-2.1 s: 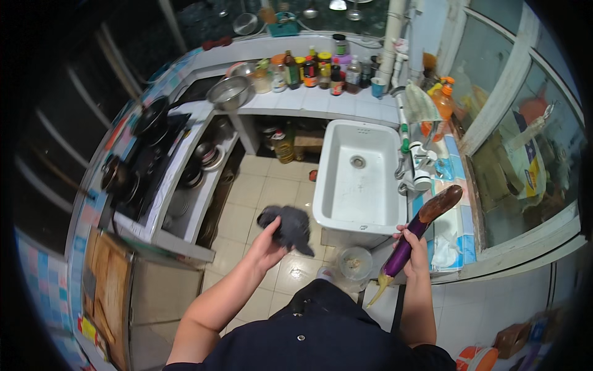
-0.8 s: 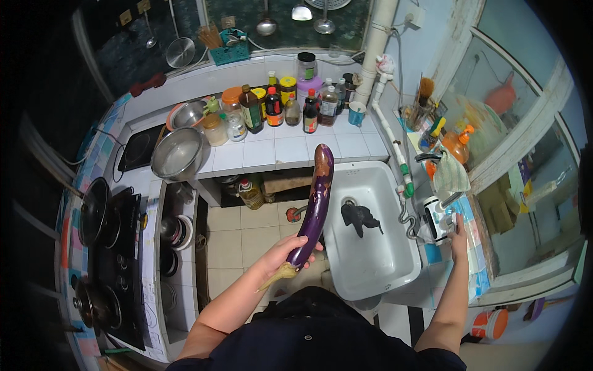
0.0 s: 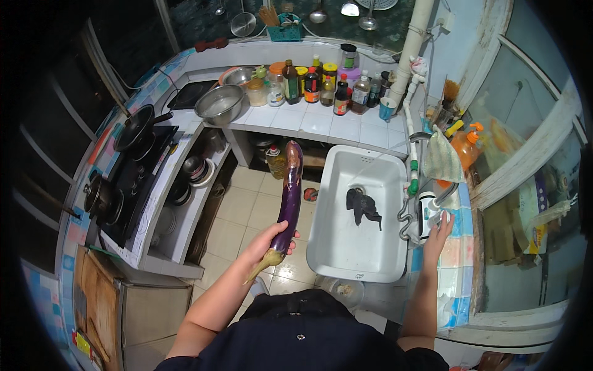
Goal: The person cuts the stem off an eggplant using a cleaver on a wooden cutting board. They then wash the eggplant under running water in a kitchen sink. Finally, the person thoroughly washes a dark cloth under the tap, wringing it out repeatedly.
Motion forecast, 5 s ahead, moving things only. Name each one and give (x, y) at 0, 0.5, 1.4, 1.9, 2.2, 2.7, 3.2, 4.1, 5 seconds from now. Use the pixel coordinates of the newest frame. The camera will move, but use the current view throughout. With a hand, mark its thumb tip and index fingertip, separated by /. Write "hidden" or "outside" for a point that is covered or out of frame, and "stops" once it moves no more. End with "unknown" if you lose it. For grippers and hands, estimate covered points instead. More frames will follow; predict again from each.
long purple eggplant (main section): (290, 206) (262, 212) (127, 350) (124, 367) (115, 366) (107, 368) (93, 345) (92, 318) (105, 310)
cleaver with wooden handle: hidden hidden (83, 308) (83, 308) (83, 308) (91, 300) (84, 298) (102, 288) (96, 300)
left hand: (284, 224)/(294, 231) (267, 234)/(270, 233) (137, 360)/(138, 359) (128, 369)/(132, 370) (117, 365)/(120, 366) outside (95, 352)/(96, 349) (95, 328)/(92, 326) (106, 319)/(106, 318)
right hand: (436, 227)/(445, 212) (432, 210)/(450, 206) (148, 334)/(153, 334) (119, 334)/(122, 335) (98, 329)/(98, 327) (93, 323)/(88, 320) (90, 309)/(88, 312) (105, 295)/(106, 291) (103, 305)/(103, 301)

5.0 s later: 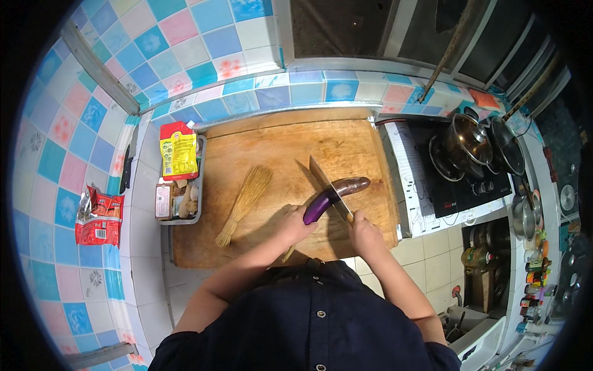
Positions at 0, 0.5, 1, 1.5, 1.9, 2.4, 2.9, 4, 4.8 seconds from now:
long purple eggplant (main section): (319, 206) (277, 214) (285, 221) (295, 221) (294, 224) (265, 208) (282, 196) stops
cleaver with wooden handle: (328, 185) (324, 183) (333, 183) (316, 206) (303, 197) (313, 191) (391, 195) (351, 221) (353, 218)
browned eggplant tip piece: hidden (347, 185) (347, 185) (347, 185) (347, 185) (347, 185) (347, 185) (346, 174) (376, 243)
eggplant stem piece: hidden hidden hidden hidden (294, 225) (294, 225) (321, 219) (371, 180) (354, 280)
left hand: (316, 225)/(306, 214) (285, 218)/(291, 220) (284, 234)/(282, 210) (290, 236)/(286, 214) (289, 239)/(284, 217) (266, 210)/(269, 208) (319, 222)/(315, 200) (331, 186)/(320, 174) (333, 264)/(346, 230)
right hand: (351, 224)/(358, 220) (340, 220)/(349, 214) (351, 233)/(360, 222) (333, 249)/(344, 245) (321, 238)/(334, 234) (330, 235)/(337, 232) (394, 242)/(397, 241) (377, 252)/(380, 234) (359, 248)/(354, 239)

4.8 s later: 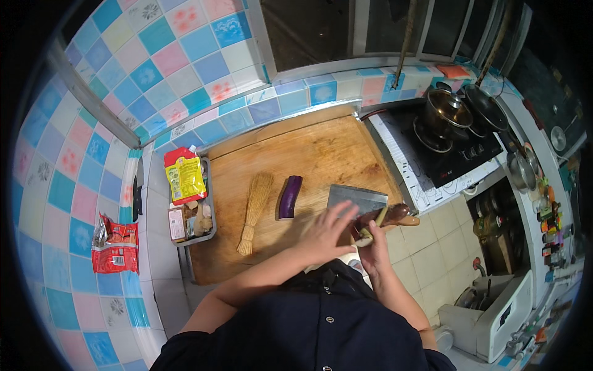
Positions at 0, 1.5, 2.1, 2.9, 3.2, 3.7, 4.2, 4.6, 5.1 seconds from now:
long purple eggplant (main section): (289, 197) (492, 319) (519, 281) (543, 282) (544, 292) (545, 303) stops
browned eggplant tip piece: (385, 216) (456, 362) (474, 338) hidden hidden hidden hidden hidden hidden
eggplant stem piece: (372, 228) (474, 362) hidden hidden hidden hidden hidden hidden hidden
left hand: (350, 244)/(354, 208) (491, 315)/(486, 318) (518, 279)/(513, 281) (542, 283)/(540, 281) (544, 291)/(541, 291) (546, 302)/(542, 305) (543, 305)/(540, 306) (542, 304)/(536, 306) (541, 303)/(535, 311)
right hand: (371, 222)/(364, 217) outside/(451, 366) (459, 353)/(459, 350) unknown

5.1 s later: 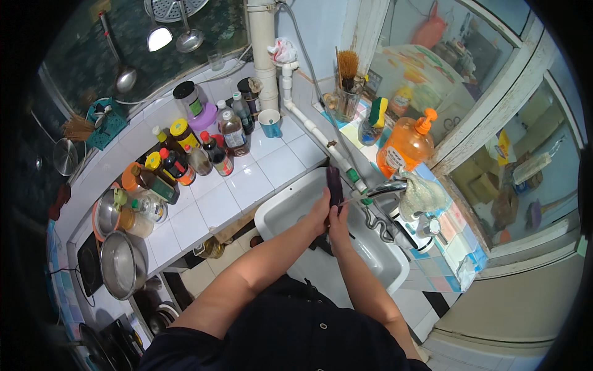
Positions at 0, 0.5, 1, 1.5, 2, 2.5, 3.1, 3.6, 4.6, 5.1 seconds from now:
long purple eggplant (main section): (334, 188) (334, 207) (312, 206) (134, 216) (115, 218) (110, 214) hidden hidden hidden hidden
dark gray cloth: (321, 244) (321, 244) (321, 244) (321, 244) (321, 244) (321, 244) (321, 244) (322, 236) (331, 220) (337, 230)
left hand: (328, 189)/(343, 199) (328, 221)/(315, 202) (305, 218)/(293, 202) (122, 232)/(128, 230) (112, 222)/(109, 224) (105, 212)/(103, 209) (235, 220)/(240, 219) (246, 226)/(251, 225) (324, 204)/(324, 206) (325, 231)/(330, 224)
right hand: (337, 205)/(340, 197) (346, 200)/(337, 201) (346, 197)/(336, 197) (278, 189)/(270, 189) (251, 194)/(244, 193) (303, 225)/(296, 221) (341, 215)/(336, 214) (319, 252)/(329, 250) (348, 239)/(353, 236) (344, 218)/(344, 216)

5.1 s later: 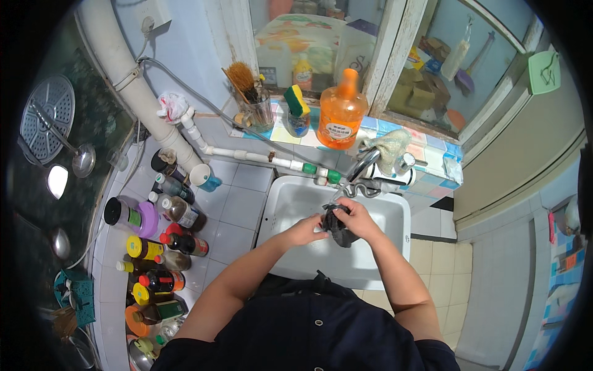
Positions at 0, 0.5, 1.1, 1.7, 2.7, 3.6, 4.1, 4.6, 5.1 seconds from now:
dark gray cloth: (338, 224) (330, 218) (322, 230) (333, 223) (310, 217) (329, 225) (317, 218) (315, 217) (313, 214)
left hand: (326, 232)/(325, 222) (300, 200)/(315, 199) (318, 198)/(326, 197) (315, 194)/(324, 193) (291, 186)/(303, 187) (317, 203)/(327, 205) (309, 201)/(325, 211) (312, 200)/(325, 205) (289, 190)/(307, 191)
right hand: (336, 211)/(333, 209) (355, 203)/(355, 198) (317, 200)/(325, 185) (314, 198)/(325, 180) (332, 205)/(315, 209) (335, 203)/(331, 209) (305, 237)/(309, 230) (308, 211)/(316, 215) (335, 231)/(334, 215)

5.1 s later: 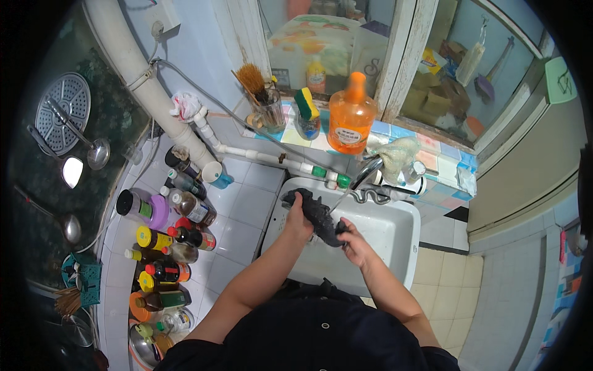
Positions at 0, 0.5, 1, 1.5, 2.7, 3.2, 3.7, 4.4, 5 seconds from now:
dark gray cloth: (319, 218) (316, 215) (320, 212) (335, 222) (332, 229) (319, 222) (326, 220) (318, 215) (335, 233)
left hand: (297, 192)/(314, 194) (292, 196)/(307, 198) (319, 202)/(336, 207) (315, 205)/(328, 206) (315, 209)/(336, 212) (317, 197)/(332, 203) (325, 204)/(333, 206) (312, 199)/(323, 205) (340, 230)/(343, 226)
right hand: (339, 236)/(341, 220) (351, 214)/(339, 210) (314, 217)/(325, 215) (353, 201)/(355, 206) (347, 205)/(332, 208) (316, 236)/(315, 217) (329, 202)/(327, 205) (318, 217)/(321, 213) (331, 197)/(325, 203)

